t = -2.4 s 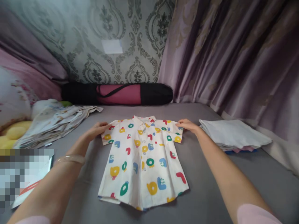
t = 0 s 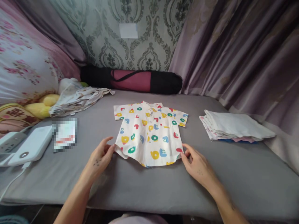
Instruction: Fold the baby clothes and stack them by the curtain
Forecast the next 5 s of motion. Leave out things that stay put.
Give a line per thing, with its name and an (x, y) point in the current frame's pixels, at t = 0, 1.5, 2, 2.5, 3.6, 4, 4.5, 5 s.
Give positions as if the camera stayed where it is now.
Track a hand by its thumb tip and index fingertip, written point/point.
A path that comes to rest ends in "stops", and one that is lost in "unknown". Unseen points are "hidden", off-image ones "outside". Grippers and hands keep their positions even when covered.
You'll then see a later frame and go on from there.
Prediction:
right hand: (183, 153)/(182, 146) (194, 163)/(186, 161) (159, 121)/(161, 116) (170, 147)/(167, 136) (154, 140)/(156, 131) (151, 163)/(151, 148) (155, 207)/(144, 184) (188, 130)/(184, 131)

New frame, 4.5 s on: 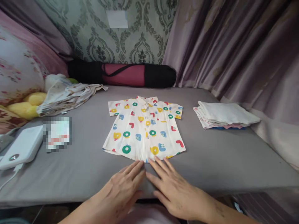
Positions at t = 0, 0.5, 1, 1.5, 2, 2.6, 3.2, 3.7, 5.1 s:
left hand: (141, 190)/(151, 171) (154, 108)/(155, 110) (171, 106)/(174, 107) (186, 113)/(182, 111) unknown
right hand: (155, 191)/(144, 173) (184, 121)/(180, 122) (179, 132)/(181, 138) (178, 136)/(179, 138) (178, 141)/(176, 138) (172, 144)/(165, 133) (168, 139)/(162, 137) (165, 137)/(160, 130) (166, 159)/(158, 149)

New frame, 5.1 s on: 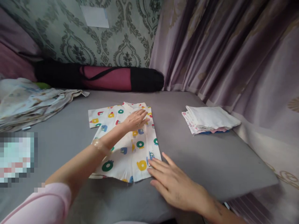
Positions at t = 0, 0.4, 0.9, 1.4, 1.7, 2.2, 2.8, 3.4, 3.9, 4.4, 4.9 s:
left hand: (149, 120)/(149, 115) (138, 166)/(140, 145) (135, 165)/(139, 149) (135, 168)/(139, 148) (135, 169)/(139, 149) (135, 169)/(139, 148) (136, 170)/(139, 148) (135, 171)/(139, 149) (135, 173)/(137, 150) (128, 157)/(131, 144) (99, 140)/(97, 135)
right hand: (152, 180)/(144, 166) (140, 144)/(142, 131) (141, 126)/(139, 128) (132, 115)/(134, 109) (132, 115)/(134, 109) (138, 109)/(143, 104) (122, 112)/(122, 106) (130, 110)/(130, 105) (134, 114)/(135, 109) (146, 135)/(148, 126) (143, 149)/(145, 136)

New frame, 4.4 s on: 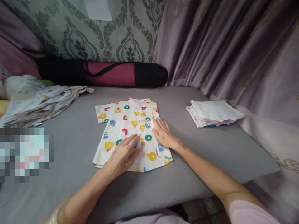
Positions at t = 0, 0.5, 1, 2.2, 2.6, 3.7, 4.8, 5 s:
white baby shirt with colorful print: (133, 133) (133, 133) (133, 133) (134, 133) (134, 134) (142, 134) stops
left hand: (139, 149)/(141, 137) (110, 134)/(107, 129) (106, 136)/(101, 139) (107, 141)/(103, 145) (104, 143)/(103, 146) (125, 136)/(127, 139) (138, 150)/(136, 135) (138, 149)/(135, 134)
right hand: (154, 129)/(155, 120) (153, 141)/(153, 129) (148, 130)/(147, 131) (94, 114)/(99, 114) (98, 116)/(97, 115) (150, 107)/(149, 103) (126, 105)/(125, 101) (123, 107)/(123, 102)

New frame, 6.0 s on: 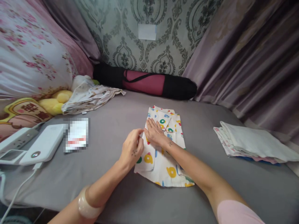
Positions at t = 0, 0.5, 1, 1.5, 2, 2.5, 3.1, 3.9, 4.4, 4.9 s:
white baby shirt with colorful print: (164, 144) (164, 144) (164, 144) (164, 144) (164, 144) (166, 144) (165, 144) (164, 131) stops
left hand: (139, 138)/(144, 133) (140, 139)/(145, 133) (140, 139)/(144, 133) (154, 154)/(155, 143) (150, 176)/(155, 163) (138, 174)/(153, 172) (138, 158)/(153, 154) (148, 135)/(144, 136) (147, 139)/(146, 133) (148, 142)/(147, 140)
right hand: (144, 130)/(147, 121) (141, 145)/(142, 132) unknown

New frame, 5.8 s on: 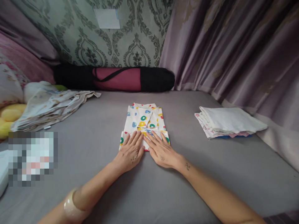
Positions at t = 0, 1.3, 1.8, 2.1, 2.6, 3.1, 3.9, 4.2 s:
white baby shirt with colorful print: (145, 127) (145, 127) (145, 127) (145, 127) (145, 127) (145, 127) (146, 152) (147, 137)
left hand: (143, 147)/(143, 135) (143, 147)/(142, 134) (142, 147)/(144, 134) (140, 147)/(143, 135) (140, 151)/(141, 138) (124, 150)/(134, 144) (113, 181)/(128, 175) (125, 132)/(125, 129)
right hand: (150, 149)/(144, 137) (153, 144)/(152, 131) (148, 150)/(144, 136) (147, 153)/(142, 139) (154, 149)/(151, 139) (172, 149)/(158, 142) (190, 180)/(171, 172) (173, 131)/(169, 132)

